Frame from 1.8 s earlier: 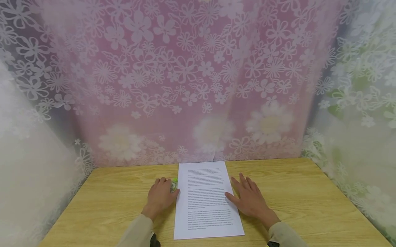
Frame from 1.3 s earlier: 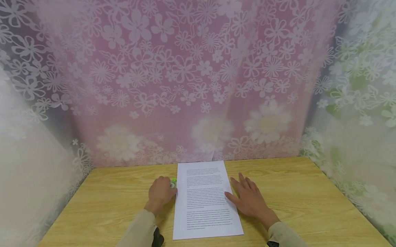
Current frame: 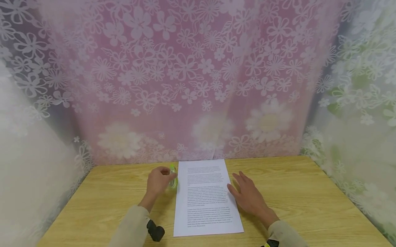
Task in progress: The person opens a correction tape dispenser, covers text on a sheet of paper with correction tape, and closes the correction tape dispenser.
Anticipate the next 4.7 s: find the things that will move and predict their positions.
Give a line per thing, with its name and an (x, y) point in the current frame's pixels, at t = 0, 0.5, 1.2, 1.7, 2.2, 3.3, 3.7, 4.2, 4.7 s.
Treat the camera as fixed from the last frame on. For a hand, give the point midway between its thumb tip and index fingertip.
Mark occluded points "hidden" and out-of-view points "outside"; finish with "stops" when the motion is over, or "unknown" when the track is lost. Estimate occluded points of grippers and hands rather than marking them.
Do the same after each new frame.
green correction tape dispenser: (173, 177) (179, 176) (188, 177) (195, 179) (204, 180) (211, 181) (215, 179) stops
left hand: (178, 172) (181, 170) (190, 173) (195, 175) (203, 176) (212, 180) (203, 179) (209, 184) (210, 188)
right hand: (234, 179) (234, 177) (230, 176) (225, 176) (220, 177) (218, 179) (224, 178) stops

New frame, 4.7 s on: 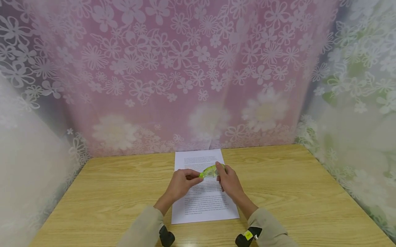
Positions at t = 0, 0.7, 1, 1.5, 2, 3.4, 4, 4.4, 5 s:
green correction tape dispenser: (211, 172) (213, 174) (213, 175) (214, 172) (219, 170) (220, 158) (212, 154) (213, 154) (210, 151)
left hand: (207, 178) (212, 182) (213, 182) (208, 176) (188, 169) unknown
right hand: (221, 168) (223, 169) (221, 170) (222, 167) (227, 165) (223, 153) (215, 150) (215, 150) (213, 146)

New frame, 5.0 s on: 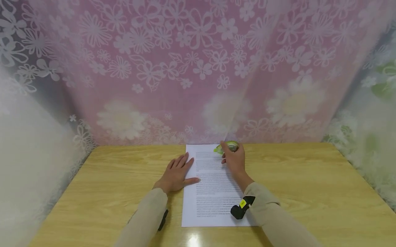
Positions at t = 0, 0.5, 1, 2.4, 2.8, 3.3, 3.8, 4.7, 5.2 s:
green correction tape dispenser: (227, 148) (242, 145) (239, 149) (228, 151) (228, 151) (230, 151) (224, 155) (215, 160) (215, 160)
right hand: (230, 142) (247, 138) (243, 144) (231, 147) (231, 147) (233, 147) (224, 151) (215, 156) (215, 157)

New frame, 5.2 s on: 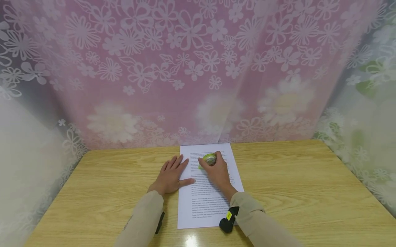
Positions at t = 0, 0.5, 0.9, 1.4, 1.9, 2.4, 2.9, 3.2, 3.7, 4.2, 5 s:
green correction tape dispenser: (209, 161) (209, 160) (208, 161) (209, 160) (209, 161) (211, 160) (212, 160) (213, 159) (216, 159) (218, 159) (222, 159)
right hand: (208, 157) (208, 158) (208, 158) (209, 158) (209, 158) (211, 158) (212, 158) (214, 157) (216, 158) (218, 158) (223, 157)

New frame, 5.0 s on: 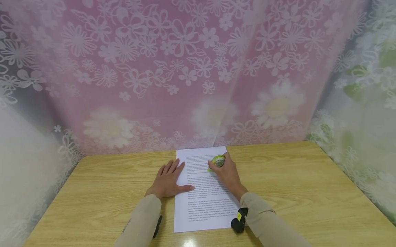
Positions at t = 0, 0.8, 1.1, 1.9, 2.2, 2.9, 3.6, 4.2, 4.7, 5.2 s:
green correction tape dispenser: (217, 162) (221, 162) (222, 162) (227, 162) (228, 162) (231, 161) (233, 160) (235, 161) (235, 161) (240, 159)
right hand: (218, 160) (222, 159) (223, 160) (226, 160) (228, 160) (231, 159) (233, 159) (234, 159) (235, 159) (241, 153)

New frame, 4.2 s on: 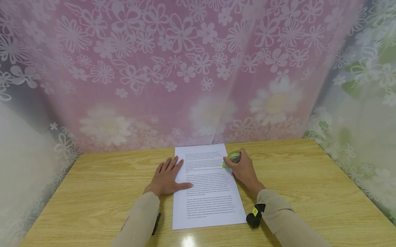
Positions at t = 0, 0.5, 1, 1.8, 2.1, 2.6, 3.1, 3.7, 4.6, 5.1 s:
green correction tape dispenser: (233, 158) (234, 158) (238, 156) (196, 161) (197, 162) (196, 162) (195, 162) (197, 162) (201, 162) (203, 162)
right hand: (233, 156) (233, 157) (240, 151) (196, 158) (197, 159) (196, 160) (196, 160) (198, 160) (201, 159) (203, 160)

